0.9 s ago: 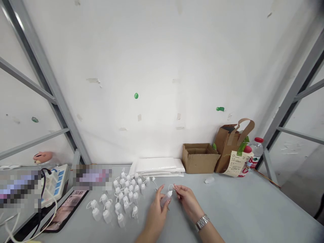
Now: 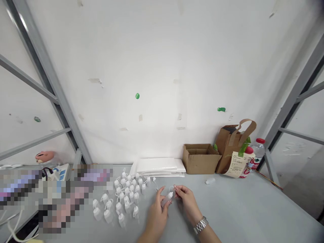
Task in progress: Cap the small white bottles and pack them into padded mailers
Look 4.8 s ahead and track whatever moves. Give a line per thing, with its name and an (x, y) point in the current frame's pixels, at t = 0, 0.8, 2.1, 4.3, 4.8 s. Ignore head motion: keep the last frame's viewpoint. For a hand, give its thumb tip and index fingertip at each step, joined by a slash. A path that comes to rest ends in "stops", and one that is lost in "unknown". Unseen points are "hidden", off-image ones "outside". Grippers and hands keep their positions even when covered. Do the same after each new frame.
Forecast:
small white dropper bottle: (168, 198) (167, 199) (165, 197) (142, 201) (142, 201)
right hand: (175, 186)/(174, 191) (172, 188)/(173, 194) (171, 189)/(169, 186) (142, 194)/(141, 198) (159, 189)/(154, 187)

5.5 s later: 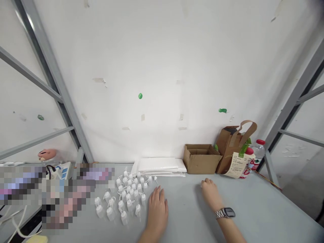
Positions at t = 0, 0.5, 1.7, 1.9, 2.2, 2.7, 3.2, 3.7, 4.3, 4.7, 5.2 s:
small white dropper bottle: (204, 182) (183, 190) (171, 195) stops
thin white cap tether: hidden hidden (165, 190) (166, 190) (167, 193) (167, 191) (168, 189) (168, 191) (168, 189) (169, 185) (172, 186)
left hand: (162, 200)/(164, 190) (157, 198)/(162, 190) (165, 189)/(164, 186) (166, 190)/(164, 187) (168, 191)/(167, 191) (167, 192)/(167, 190) (167, 190)/(167, 188) (166, 190)/(166, 186) (167, 193)/(169, 189) stops
right hand: (206, 187)/(201, 188) (185, 191)/(180, 191) (168, 197)/(169, 198) (169, 199)/(171, 199) (169, 201)/(171, 202) (168, 197)/(170, 200) (169, 196)/(169, 197) (172, 198)/(170, 199) (169, 198)/(167, 194) (171, 197)/(169, 197) (169, 197)/(168, 199)

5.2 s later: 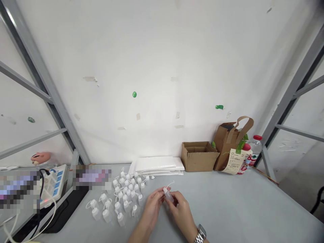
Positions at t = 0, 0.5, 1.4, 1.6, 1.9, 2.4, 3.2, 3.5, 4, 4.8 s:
thin white cap tether: (170, 185) (167, 185) (165, 189) (165, 190) (168, 185) (170, 186) (158, 193) (161, 192) (161, 191) (160, 188)
right hand: (166, 196)/(166, 198) (165, 197)/(165, 200) (165, 201)/(164, 206) (166, 202)/(164, 207) (165, 197)/(165, 200) (163, 198)/(163, 196) (164, 198)/(165, 197) (164, 199)/(166, 200) (164, 200)/(165, 201) (164, 197)/(163, 199)

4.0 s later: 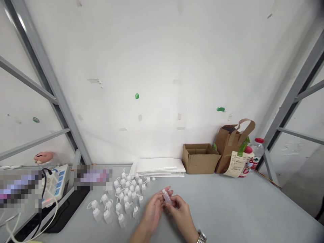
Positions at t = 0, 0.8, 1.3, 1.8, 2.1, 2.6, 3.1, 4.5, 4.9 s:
small white dropper bottle: (167, 197) (167, 194) (157, 195) (159, 195) (158, 194) (165, 197) (169, 198) (168, 202) (168, 201)
white nozzle cap: (154, 178) (154, 178) (154, 178) (161, 182) (166, 185) (175, 191) (174, 194) (173, 199) (173, 198)
thin white cap tether: (162, 193) (161, 190) (163, 194) (167, 194) (165, 192) (173, 198) (176, 203) (176, 193) (176, 193)
left hand: (163, 194)/(169, 188) (163, 189)/(170, 186) (159, 194)/(159, 188) (163, 194)/(162, 189) (162, 192)/(162, 187) (168, 197)/(167, 190) (169, 199)/(163, 183) (166, 204)/(165, 186) (166, 204)/(165, 187)
right hand: (165, 201)/(166, 203) (165, 199)/(164, 201) (158, 188)/(153, 180) (156, 183)/(154, 183) (158, 183)/(158, 184) (174, 190)/(171, 189) (174, 193)/(172, 191) (173, 198)/(172, 202) (173, 198)/(173, 200)

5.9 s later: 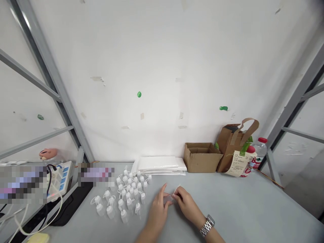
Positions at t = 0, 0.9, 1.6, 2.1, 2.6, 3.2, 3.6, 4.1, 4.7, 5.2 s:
right hand: (174, 193)/(175, 199) (178, 186)/(179, 191) (179, 184)/(176, 189) (177, 186)/(175, 192) (178, 185)/(175, 192) (177, 186)/(175, 192) (176, 187)/(176, 195) (174, 189)/(175, 198) (180, 183)/(177, 187) (176, 182)/(176, 187)

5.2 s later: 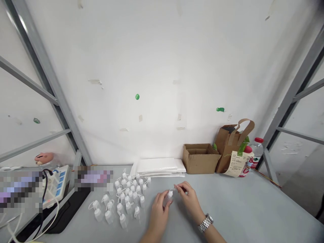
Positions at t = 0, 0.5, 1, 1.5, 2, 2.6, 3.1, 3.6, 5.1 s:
small white dropper bottle: (169, 196) (166, 197) (165, 199) (165, 198) (163, 208) (170, 213) (184, 199) (187, 192) hidden
white nozzle cap: (171, 193) (168, 194) (167, 197) (166, 194) (165, 205) (171, 209) (186, 191) (187, 187) hidden
thin white cap tether: (172, 187) (169, 190) (168, 192) (166, 190) (168, 204) (177, 195) (184, 187) (187, 182) hidden
white padded mailer: (160, 164) (160, 164) (159, 163) (170, 154) (176, 224) (180, 234) (176, 221) (178, 232) (167, 236)
left hand: (169, 199)/(169, 191) (167, 200)/(168, 194) (167, 202)/(168, 197) (170, 198)/(168, 195) (171, 208)/(169, 203) (175, 217)/(174, 213) (172, 209)/(165, 197) (175, 234)/(174, 215) (158, 226)/(159, 239)
right hand: (176, 184)/(175, 189) (170, 166)/(168, 164) (169, 163)/(170, 166) (186, 162)/(183, 160) (188, 220)/(189, 223) (172, 214)/(172, 210) (184, 192)/(183, 191) (186, 189)/(184, 187) (169, 201)/(169, 204)

